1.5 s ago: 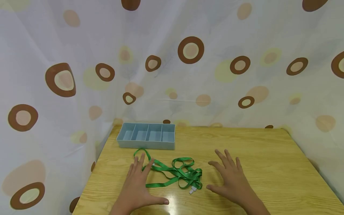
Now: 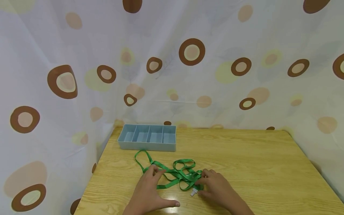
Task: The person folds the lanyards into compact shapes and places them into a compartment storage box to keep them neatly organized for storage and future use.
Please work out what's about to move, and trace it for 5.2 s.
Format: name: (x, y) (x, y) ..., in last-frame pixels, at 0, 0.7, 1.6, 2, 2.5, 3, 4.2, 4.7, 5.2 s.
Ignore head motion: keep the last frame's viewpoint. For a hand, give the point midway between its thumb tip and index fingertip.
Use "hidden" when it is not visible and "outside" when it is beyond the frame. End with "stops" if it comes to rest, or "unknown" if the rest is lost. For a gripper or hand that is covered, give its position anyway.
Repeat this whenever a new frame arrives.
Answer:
green lanyard with white clip: (190, 180) (191, 180) (188, 183) (188, 182) (186, 181) (182, 180) (188, 180) (188, 183) (189, 178)
green lanyard with white clip: (163, 170) (163, 170) (163, 170) (163, 170) (157, 167) stops
green lanyard with white clip: (185, 170) (185, 170) (185, 170) (185, 170) (185, 170) (187, 168) hidden hidden (187, 189)
left hand: (176, 182) (179, 183) (181, 185) (182, 185) (187, 181) (186, 175) (191, 173) (191, 169) (185, 164)
right hand: (199, 187) (200, 191) (200, 192) (197, 192) (195, 186) (192, 180) (192, 162) (189, 167) (193, 169)

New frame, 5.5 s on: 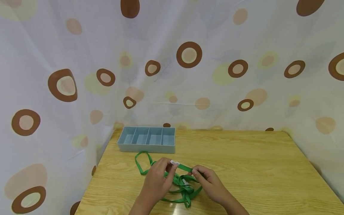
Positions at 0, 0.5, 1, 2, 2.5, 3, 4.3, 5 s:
green lanyard with white clip: (188, 177) (191, 170) (192, 169) (195, 164) (195, 163) (195, 162) (198, 155) (199, 156)
green lanyard with white clip: (150, 165) (150, 165) (150, 165) (167, 173) (168, 173) (170, 173) (180, 172) (185, 173)
green lanyard with white clip: (185, 190) (185, 188) (189, 188) (198, 185) (200, 184) (205, 183) (219, 175) (224, 172)
left hand: (181, 164) (176, 160) (172, 159) (168, 153) (166, 153) (162, 151) (159, 151) (156, 149)
right hand: (195, 171) (199, 169) (202, 169) (208, 168) (213, 167) (214, 164) (224, 157) (228, 159)

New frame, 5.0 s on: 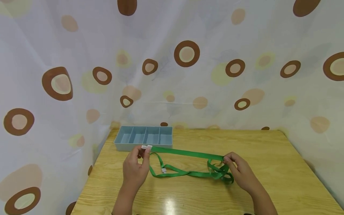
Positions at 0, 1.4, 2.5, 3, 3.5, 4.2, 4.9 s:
green lanyard with white clip: (197, 155) (195, 149) (194, 149) (193, 150) (190, 150) (183, 151) (183, 150)
green lanyard with white clip: (221, 171) (233, 170) (229, 167) (219, 163) (231, 169) (220, 167) (216, 162)
left hand: (153, 148) (144, 146) (143, 147) (142, 147) (135, 147) (130, 146) (131, 147)
right hand: (225, 158) (234, 152) (234, 146) (232, 148) (228, 150) (234, 148) (237, 146)

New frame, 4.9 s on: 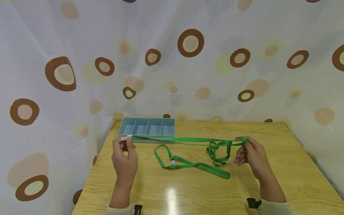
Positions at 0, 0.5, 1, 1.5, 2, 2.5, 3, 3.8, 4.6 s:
green lanyard with white clip: (186, 140) (187, 146) (190, 160) (184, 173) (181, 169) (183, 171) (184, 164) (189, 163) (191, 163)
left hand: (135, 138) (136, 138) (157, 144) (172, 146) (181, 150) (184, 152) (178, 146) (169, 142) (160, 137)
right hand: (240, 137) (247, 144) (234, 146) (202, 154) (186, 156) (183, 154) (185, 156) (194, 162) (207, 172)

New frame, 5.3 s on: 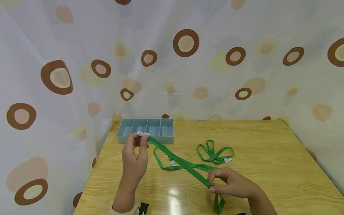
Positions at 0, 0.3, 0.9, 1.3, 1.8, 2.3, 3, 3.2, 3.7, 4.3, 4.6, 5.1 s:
green lanyard with white clip: (188, 168) (187, 165) (183, 160) (179, 157) (178, 156) (180, 153) (181, 152) (182, 152) (182, 156) (185, 164) (185, 166) (185, 168)
left hand: (151, 136) (149, 135) (136, 133) (130, 133) (127, 134) (128, 135) (128, 135) (129, 136) (139, 137) (153, 138) (161, 140) (178, 145)
right hand: (216, 184) (217, 182) (231, 180) (235, 174) (239, 175) (242, 167) (245, 164) (246, 160) (240, 158) (228, 153) (217, 151) (203, 151)

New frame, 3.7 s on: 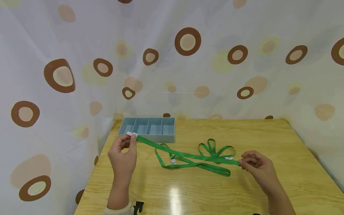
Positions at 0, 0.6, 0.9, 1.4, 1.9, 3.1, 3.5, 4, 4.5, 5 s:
green lanyard with white clip: (183, 155) (186, 162) (186, 165) (186, 166) (187, 163) (187, 164) (189, 165) (187, 165) (182, 157) (179, 153)
left hand: (140, 135) (154, 137) (163, 139) (179, 143) (191, 148) (192, 151) (192, 153) (190, 149) (185, 144) (177, 139)
right hand: (241, 157) (229, 152) (218, 149) (204, 150) (198, 149) (195, 150) (194, 151) (192, 150) (187, 160) (187, 167)

